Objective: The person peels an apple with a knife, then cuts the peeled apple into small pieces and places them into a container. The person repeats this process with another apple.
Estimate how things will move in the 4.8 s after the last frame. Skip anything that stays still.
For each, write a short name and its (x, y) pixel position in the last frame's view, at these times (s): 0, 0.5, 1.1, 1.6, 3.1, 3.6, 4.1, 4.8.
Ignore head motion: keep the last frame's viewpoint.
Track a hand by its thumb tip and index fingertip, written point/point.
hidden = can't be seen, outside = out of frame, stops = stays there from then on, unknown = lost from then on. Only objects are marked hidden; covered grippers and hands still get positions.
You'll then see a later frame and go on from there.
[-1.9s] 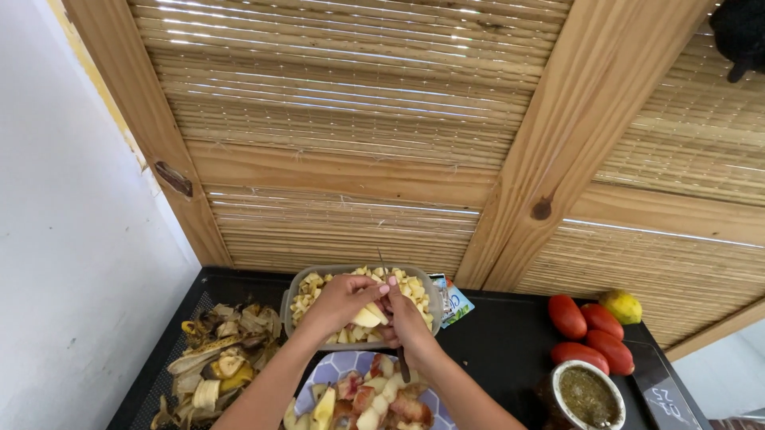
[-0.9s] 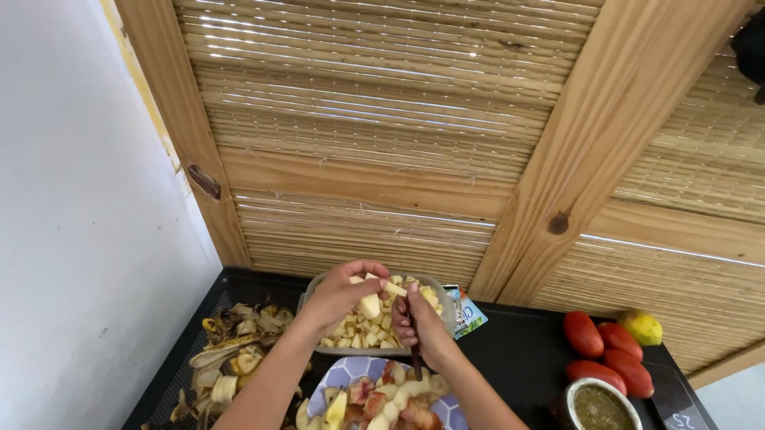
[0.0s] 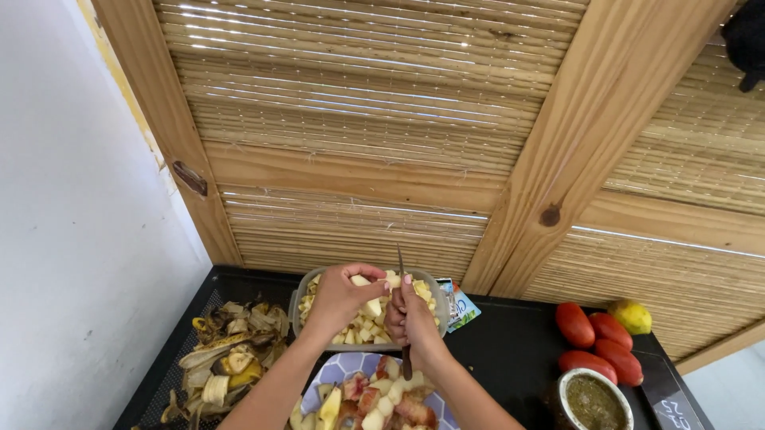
knife with dark wooden handle: (404, 311) (397, 313) (395, 315) (405, 314) (400, 316) (422, 286) (407, 289) (406, 311)
small peeled apple wedge: (371, 296) (369, 300) (366, 298) (364, 290) (388, 287) (385, 279) (397, 281) (381, 298)
left hand: (390, 284)/(388, 280) (390, 290)/(389, 288) (383, 289)/(385, 285) (374, 270)/(362, 261) (393, 288)/(408, 267) (385, 280)/(392, 260) (403, 289)/(401, 261) (388, 298)/(399, 279)
right hand: (407, 274)/(407, 309) (400, 278)/(400, 312) (395, 277)/(398, 315) (392, 281)/(403, 306) (404, 281)/(405, 321) (410, 273)/(413, 300) (398, 290)/(396, 304) (413, 289)/(421, 327)

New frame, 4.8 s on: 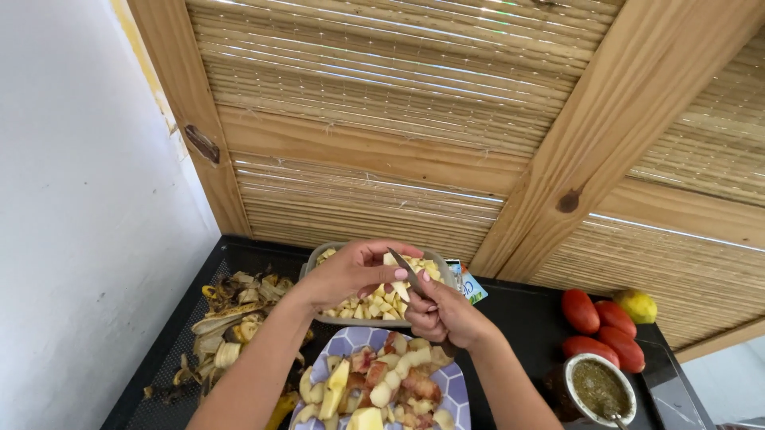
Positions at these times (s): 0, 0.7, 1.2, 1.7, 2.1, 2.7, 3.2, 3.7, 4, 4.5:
small peeled apple wedge: (397, 275) (400, 261) (397, 260) (388, 262) (369, 255) (403, 264) (409, 260) (408, 257) (407, 258) hidden
left hand: (405, 275)/(416, 257) (406, 264)/(406, 252) (404, 268)/(409, 262) (404, 272)/(405, 265) (384, 267)/(382, 254) (405, 265)/(394, 258) (407, 267)/(403, 251) (411, 270)/(405, 258) (408, 274)/(407, 265) (391, 238)/(384, 227)
right hand: (426, 267)/(433, 305) (423, 249)/(418, 282) (418, 252)/(409, 285) (411, 255)/(408, 291) (409, 259)/(419, 294) (414, 263)/(406, 280) (426, 249)/(408, 282) (423, 249)/(403, 284) (416, 252)/(407, 288) (421, 246)/(412, 279)

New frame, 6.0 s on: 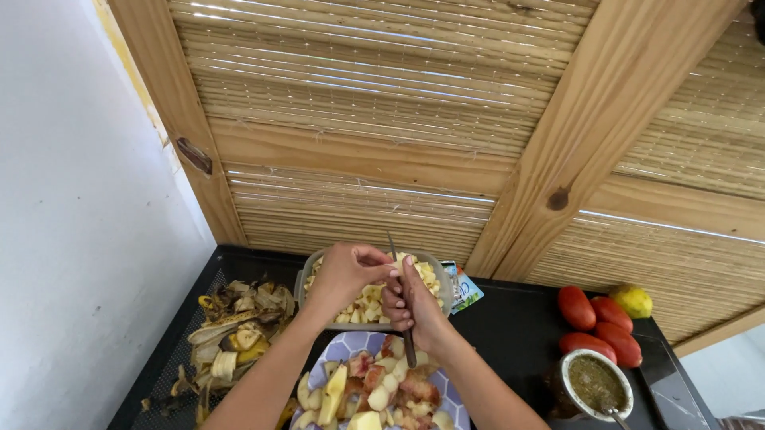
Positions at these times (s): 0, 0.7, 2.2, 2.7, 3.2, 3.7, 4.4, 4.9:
knife with dark wooden handle: (402, 299) (403, 297) (440, 343) (434, 385) (433, 404) (424, 425) outside outside
large peeled apple chunk: (366, 422) (366, 422) outside outside outside outside outside outside
left hand: (395, 274)/(393, 262) (395, 276)/(395, 266) outside/(376, 404) outside/(374, 383) outside/(402, 400) outside/(404, 403) outside/(415, 416) outside/(417, 429)
right hand: (408, 252)/(398, 289) (403, 256)/(401, 292) (445, 350)/(436, 361) outside/(445, 403) outside/(429, 414) outside/(396, 418) outside outside

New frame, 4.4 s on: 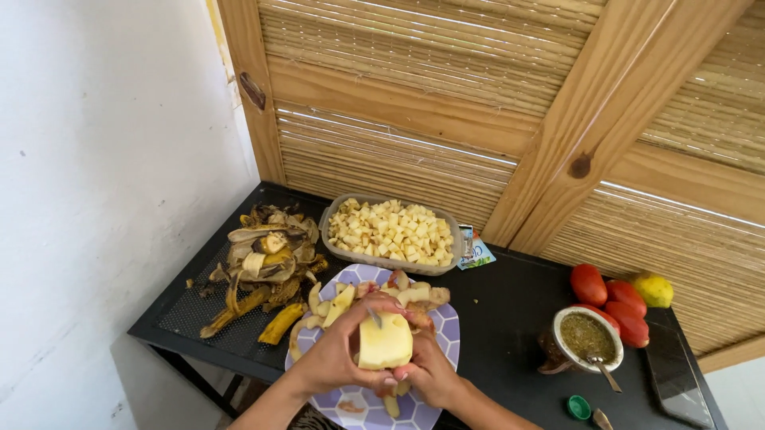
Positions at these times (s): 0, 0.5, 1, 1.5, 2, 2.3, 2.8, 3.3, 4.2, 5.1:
knife with dark wooden handle: (387, 338) (387, 342) (393, 359) (414, 303) (417, 300) (422, 303) (427, 294) (412, 291) (389, 317) (404, 305)
large peeled apple chunk: (385, 342) (381, 348) (384, 331) (368, 322) (411, 305) (405, 300) (371, 262) (374, 260) (368, 259) (381, 266)
peeled apple quarter with core: hidden hidden (366, 343) (353, 327) (371, 351) (356, 362) stops
left hand: (398, 378)/(400, 313) (391, 379)/(399, 320) (365, 336)/(385, 310) (384, 348)/(368, 304) (386, 381)/(372, 330) (396, 349)/(379, 307) (373, 250)/(364, 245) (384, 249)/(383, 261) (355, 251)/(363, 248) (374, 248)/(388, 248)
right hand: (399, 368)/(372, 367) (393, 377)/(383, 376) (392, 376)/(409, 371) (381, 347)/(414, 324) (429, 300)/(418, 291) (422, 295)/(413, 292) (434, 302)/(420, 270) (431, 311)/(409, 278) (394, 311)/(382, 290) (406, 305)/(396, 281)

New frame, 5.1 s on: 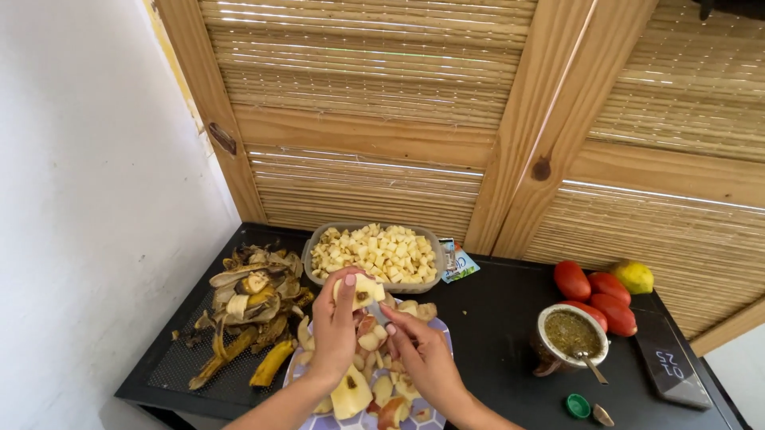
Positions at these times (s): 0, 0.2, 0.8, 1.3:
knife with dark wooden handle: (390, 327) (387, 327) (380, 345) (386, 346)
large peeled apple chunk: (361, 291) (361, 291) (355, 311) (346, 336)
left hand: (351, 275)/(367, 273) (344, 289)/(357, 275) (349, 319)/(346, 307) (353, 343)/(347, 329)
right hand: (392, 327)/(380, 304) (391, 326)/(380, 306) (378, 334)/(374, 343) (372, 348)/(395, 361)

